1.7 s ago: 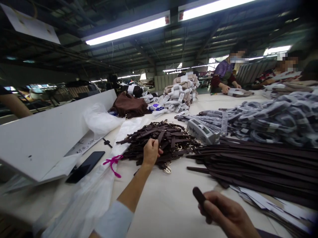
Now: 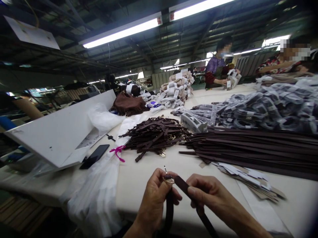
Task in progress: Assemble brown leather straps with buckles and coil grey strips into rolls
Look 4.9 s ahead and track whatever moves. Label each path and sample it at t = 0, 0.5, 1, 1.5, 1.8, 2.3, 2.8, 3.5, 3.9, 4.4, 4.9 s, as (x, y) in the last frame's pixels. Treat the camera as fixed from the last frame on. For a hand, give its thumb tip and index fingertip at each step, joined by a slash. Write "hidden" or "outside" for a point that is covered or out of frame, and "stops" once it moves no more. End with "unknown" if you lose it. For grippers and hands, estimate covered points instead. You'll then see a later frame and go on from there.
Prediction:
short brown leather strap with gold buckle: (169, 206) (181, 190) (179, 194) (173, 200) (178, 214) (184, 215) (182, 218) (196, 212) (188, 207) (171, 210) (166, 201)
long brown leather strap: (198, 208) (193, 207) (194, 214) (194, 218) (192, 193) (196, 194) (195, 195) (196, 199) (201, 196) (200, 203) (199, 204)
left hand: (174, 177)/(171, 179) (177, 193)/(185, 180) (174, 195)/(178, 184) (186, 196)/(184, 198) (183, 197)/(182, 205) (187, 201)/(186, 207) (188, 202)/(185, 208) (198, 209)/(194, 208) (202, 201)/(198, 203) (205, 212)/(194, 208) (197, 201)/(197, 203)
right hand: (187, 192)/(188, 200) (189, 192)/(188, 202) (192, 205)/(195, 215) (183, 188)/(178, 186) (207, 167)/(196, 167) (203, 176)/(197, 177) (203, 176)/(198, 177) (189, 179)/(188, 189) (199, 166)/(195, 169) (200, 168)/(194, 175) (182, 172)/(183, 180)

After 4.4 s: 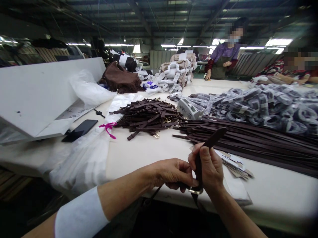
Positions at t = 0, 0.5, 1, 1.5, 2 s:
short brown leather strap with gold buckle: (166, 184) (162, 175) (161, 178) (162, 172) (170, 156)
long brown leather strap: (199, 178) (197, 179) (188, 186) (184, 170) (181, 172)
left hand: (200, 186)/(189, 182) (192, 177)/(191, 178) (186, 183)/(185, 184) (177, 152)/(173, 152) (181, 179)/(183, 181)
right hand: (203, 147)/(195, 154) (183, 151)/(182, 158) (182, 173)/(181, 172) (196, 154)/(198, 150) (184, 164)/(182, 163)

